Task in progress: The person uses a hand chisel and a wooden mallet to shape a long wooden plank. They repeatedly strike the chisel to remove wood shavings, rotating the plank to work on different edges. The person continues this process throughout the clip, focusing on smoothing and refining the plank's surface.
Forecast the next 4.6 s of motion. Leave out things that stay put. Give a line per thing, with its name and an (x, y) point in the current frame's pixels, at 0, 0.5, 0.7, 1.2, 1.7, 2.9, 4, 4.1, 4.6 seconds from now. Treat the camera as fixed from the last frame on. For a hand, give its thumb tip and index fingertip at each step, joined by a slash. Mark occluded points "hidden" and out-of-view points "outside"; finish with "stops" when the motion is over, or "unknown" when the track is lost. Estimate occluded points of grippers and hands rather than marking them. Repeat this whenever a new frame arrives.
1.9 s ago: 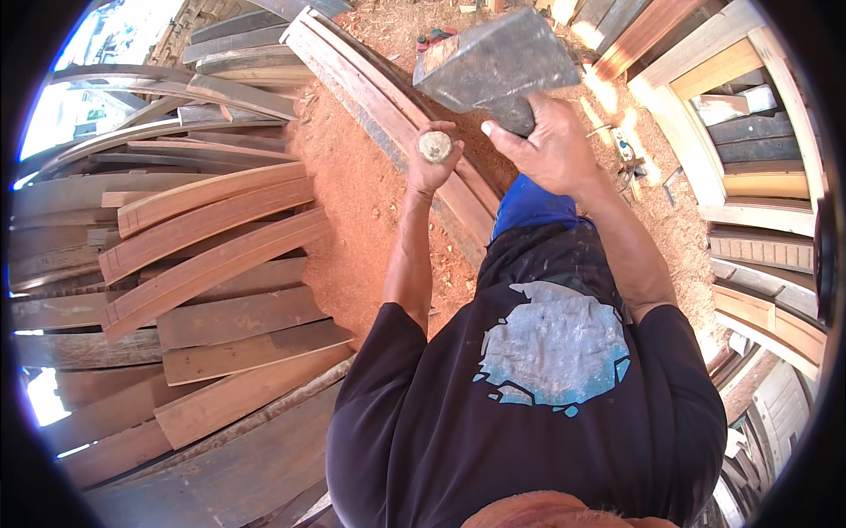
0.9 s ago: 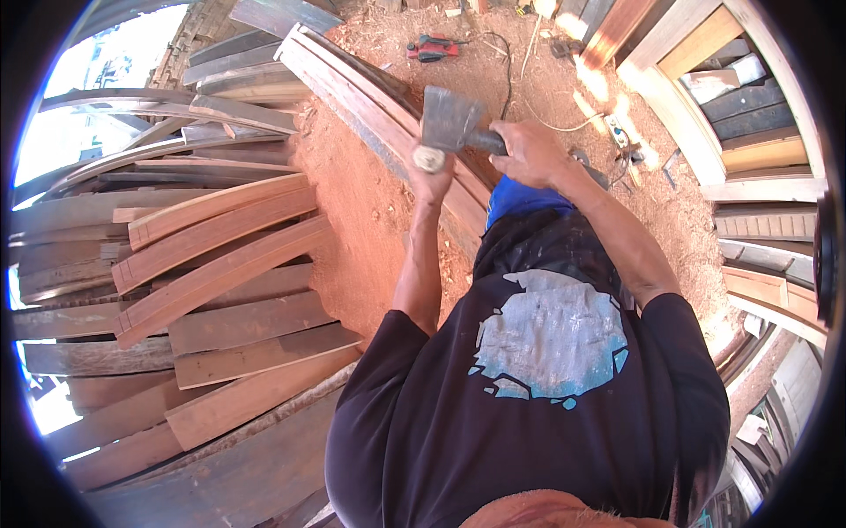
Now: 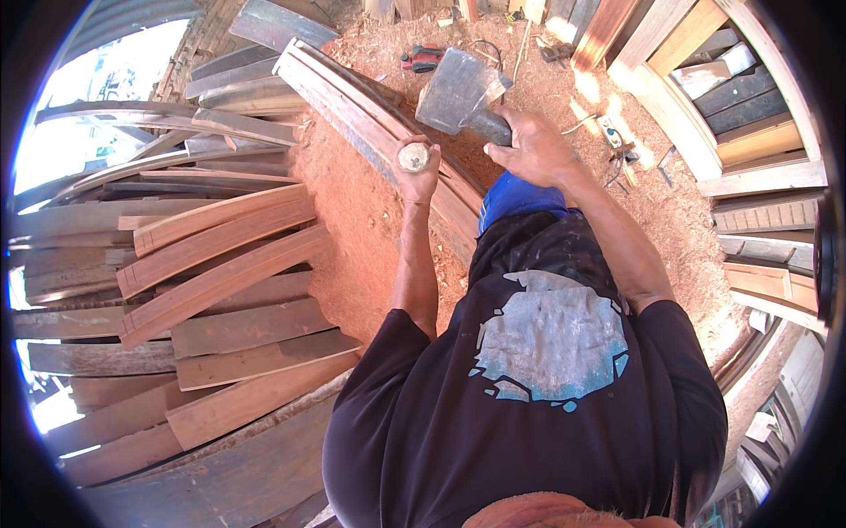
hatchet with broad steel head and dark handle: (465, 99) (449, 126) (469, 91) (469, 123) (464, 165) (563, 150) (511, 124) (513, 128) (600, 137)
wooden-handled chisel: (414, 157) (429, 166) (436, 172) (428, 166) (453, 188) (443, 202) (461, 198) (456, 208) (495, 289)
left hand: (437, 149)/(425, 139) (453, 160)/(443, 147) (459, 169)/(450, 156) (451, 156)/(437, 149) (475, 177)/(468, 163) (454, 208)/(410, 184) (455, 201)/(427, 194) (456, 210)/(441, 204) (511, 294)/(493, 285)
right hand: (494, 148)/(493, 117) (484, 166)/(487, 144) (481, 150)/(485, 121) (498, 170)/(500, 138) (502, 186)/(502, 164) (521, 162)/(531, 158) (494, 157)/(495, 149) (500, 164)/(500, 156) (581, 170)/(582, 170)

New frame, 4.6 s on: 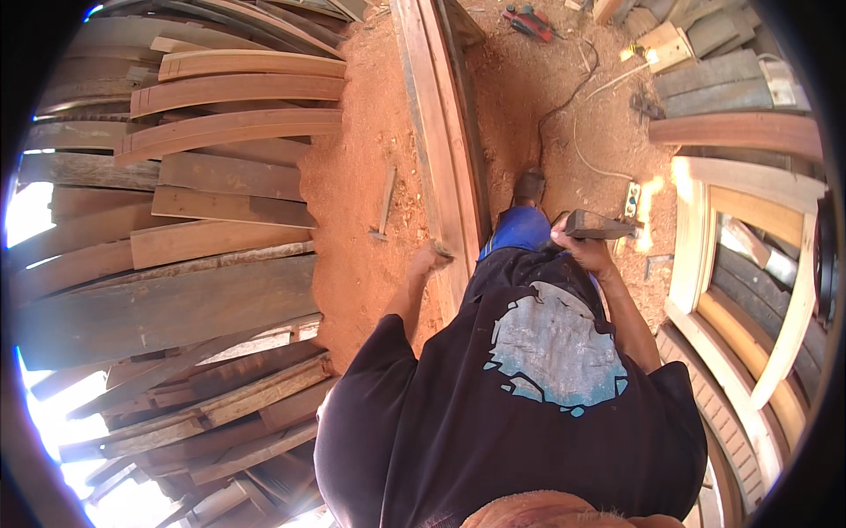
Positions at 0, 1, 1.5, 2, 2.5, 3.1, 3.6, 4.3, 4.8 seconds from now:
hatchet with broad steel head and dark handle: (591, 227) (525, 271) (525, 243) (555, 258) (474, 206) (468, 232) (520, 250) (513, 273) (509, 291)
wooden-handled chisel: (443, 252) (444, 255) (421, 213) (452, 175) (443, 188) (454, 234) (458, 222) (463, 248) (459, 246)
left hand: (451, 266)/(443, 248) (460, 260)/(447, 252) (444, 223)/(438, 209) (474, 182)/(468, 169) (468, 195)/(461, 175) (476, 239)/(475, 219) (478, 230)/(476, 217) (482, 257)/(481, 242) (480, 251)/(477, 239)
right hand: (554, 237)/(557, 236) (500, 281)/(506, 273) (493, 274)/(502, 265) (498, 266)/(506, 253) (469, 248)/(486, 231) (479, 261)/(495, 248) (488, 284)/(514, 264) (487, 306)/(508, 287) (490, 327)/(512, 305)

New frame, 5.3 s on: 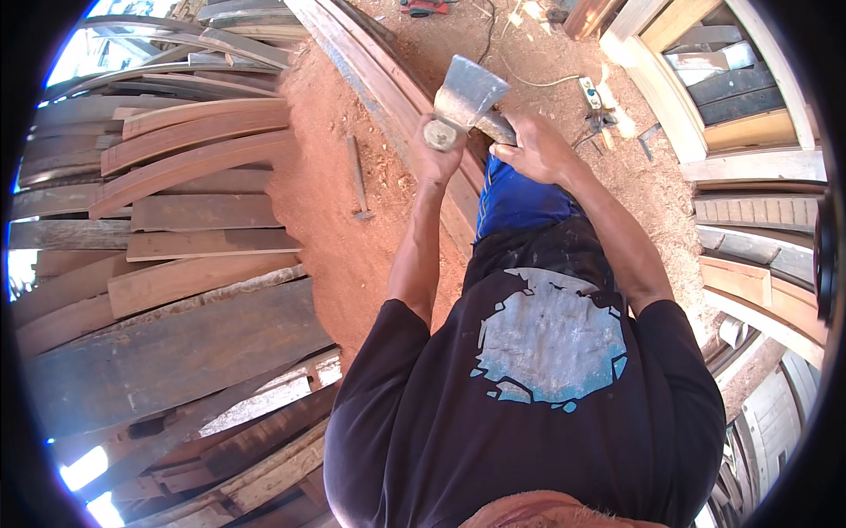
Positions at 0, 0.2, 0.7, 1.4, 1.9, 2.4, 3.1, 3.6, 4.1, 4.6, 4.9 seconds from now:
hatchet with broad steel head and dark handle: (473, 99) (485, 79) (485, 103) (492, 126) (491, 146) (549, 97) (570, 102) (524, 133) (508, 172) (588, 129) (641, 116)
wooden-handled chisel: (440, 133) (436, 131) (444, 136) (454, 153) (470, 166) (466, 165) (471, 171) (472, 162) (491, 191) (497, 118) (523, 127)
left hand: (465, 128)/(449, 116) (461, 127)/(447, 116) (473, 131)/(457, 117) (472, 141)/(464, 131) (496, 164)/(488, 147) (492, 165)/(483, 150) (497, 173)/(488, 155) (497, 158)/(484, 145) (514, 189)/(512, 176) (518, 125)/(502, 113) (545, 140)/(537, 131)
right hand: (496, 150)/(506, 131) (498, 141)/(508, 119) (505, 155)/(515, 132) (516, 175)/(524, 155) (522, 177)/(529, 160) (543, 163)/(550, 130) (553, 168)/(557, 140) (538, 198)/(544, 172) (539, 207)/(544, 187) (573, 181)/(576, 170) (613, 137)/(616, 139)

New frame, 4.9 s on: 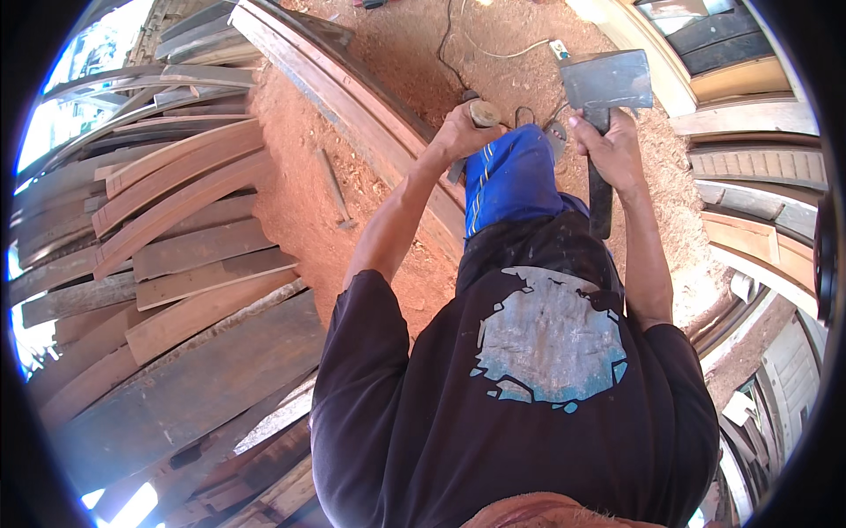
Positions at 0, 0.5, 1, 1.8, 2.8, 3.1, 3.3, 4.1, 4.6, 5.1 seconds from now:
hatchet with broad steel head and dark handle: (603, 90) (530, 116) (547, 106) (527, 106) (608, 159) (583, 93) (572, 97) (597, 117) (601, 120) (625, 183)
wooden-handled chisel: (478, 117) (491, 131) (480, 106) (454, 100) (418, 184) (419, 184) (423, 187) (431, 179) (446, 233) (474, 264)
left hand: (504, 128)/(495, 118) (510, 143)/(500, 128) (497, 124)/(487, 115) (470, 115)/(463, 106) (433, 183)/(391, 183) (437, 181)/(397, 184) (439, 184)/(398, 188) (442, 177)/(411, 179) (461, 235)/(449, 236) (493, 263)/(480, 269)
right hand: (572, 119)/(577, 120) (528, 147)/(533, 131) (534, 143)/(543, 142) (522, 140)/(526, 128) (616, 180)/(625, 182) (586, 117)/(591, 121) (579, 121)/(589, 125) (606, 138)/(615, 135) (609, 148)/(622, 141) (631, 203)/(639, 206)

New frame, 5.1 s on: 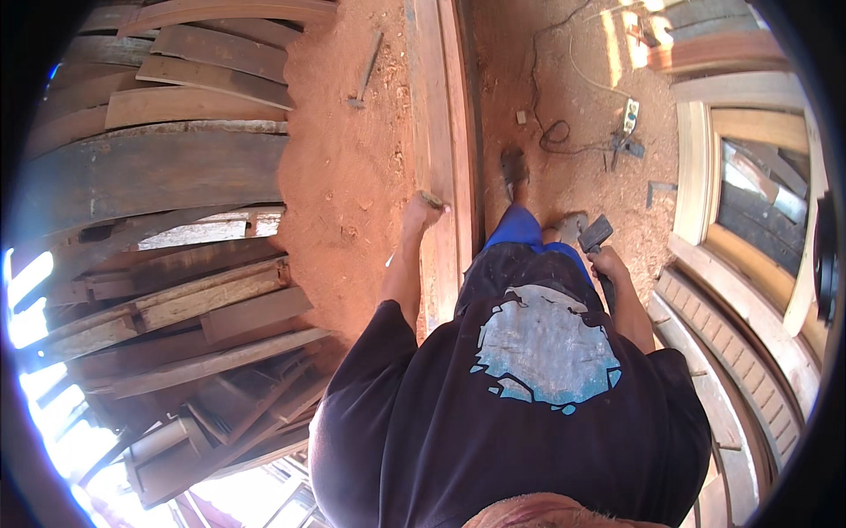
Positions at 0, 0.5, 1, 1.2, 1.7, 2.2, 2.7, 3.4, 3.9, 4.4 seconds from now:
hatchet with broad steel head and dark handle: (595, 238) (589, 204) (540, 219) (533, 209) (531, 237) (499, 208) (487, 135) (472, 153) (535, 197) (491, 181)
wooden-handled chisel: (432, 201) (426, 197) (430, 189) (413, 148) (440, 114) (443, 131) (442, 122) (447, 162) (444, 161) (443, 154)
left hand: (447, 211)/(434, 208) (446, 209)/(431, 203) (443, 199)/(434, 190) (433, 156)/(427, 145) (463, 127)/(458, 110) (463, 148)/(459, 131) (465, 131)/(458, 120) (466, 165)/(468, 143) (462, 174)/(462, 160) (466, 167)/(461, 152)
right hand: (588, 255)/(592, 263) (575, 214)/(574, 219) (499, 217)/(501, 221) (492, 217)/(498, 213) (477, 222)/(489, 208) (450, 189)/(459, 174) (463, 166)/(479, 153) (485, 180)/(497, 182) (460, 194)/(473, 185) (464, 204)/(480, 188)

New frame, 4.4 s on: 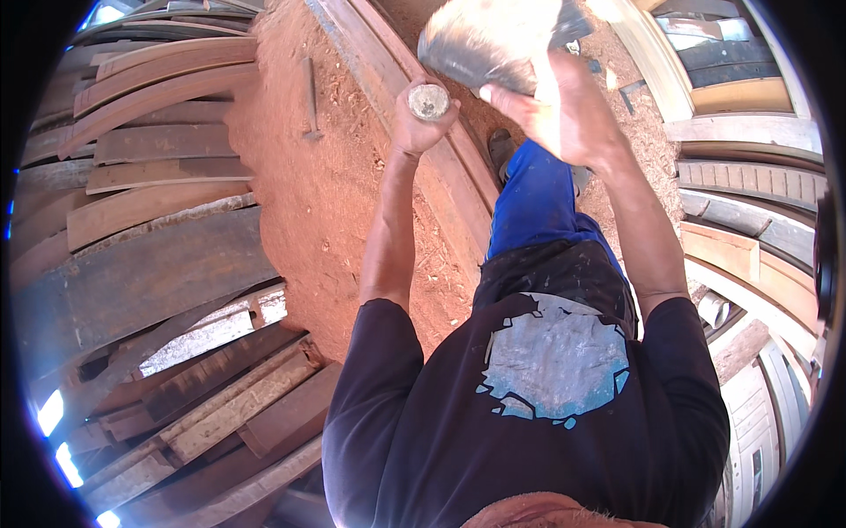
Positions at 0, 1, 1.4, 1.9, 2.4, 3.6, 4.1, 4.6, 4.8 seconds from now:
hatchet with broad steel head and dark handle: (506, 45) (480, 107) (520, 47) (498, 101) (603, 88) (611, 76) (547, 57) (610, 45) (552, 40)
wooden-handled chisel: (428, 102) (451, 138) (440, 125) (440, 130) (498, 66) (477, 52) (484, 51) (472, 44) (481, 53)
left hand: (460, 103)/(447, 89) (479, 141)/(472, 122) (471, 128)/(463, 114) (472, 128)/(461, 107) (529, 77)/(517, 67) (509, 63)/(500, 56) (501, 69)/(497, 60) (498, 59)/(491, 50) (503, 68)/(500, 56)
right hand: (490, 86)/(497, 66) (506, 123)/(511, 124) (509, 96)/(515, 73) (510, 142)/(518, 122) (576, 121)/(581, 115) (582, 97)/(589, 100) (528, 85)/(533, 84) (571, 60)/(580, 65) (533, 67)/(549, 67)

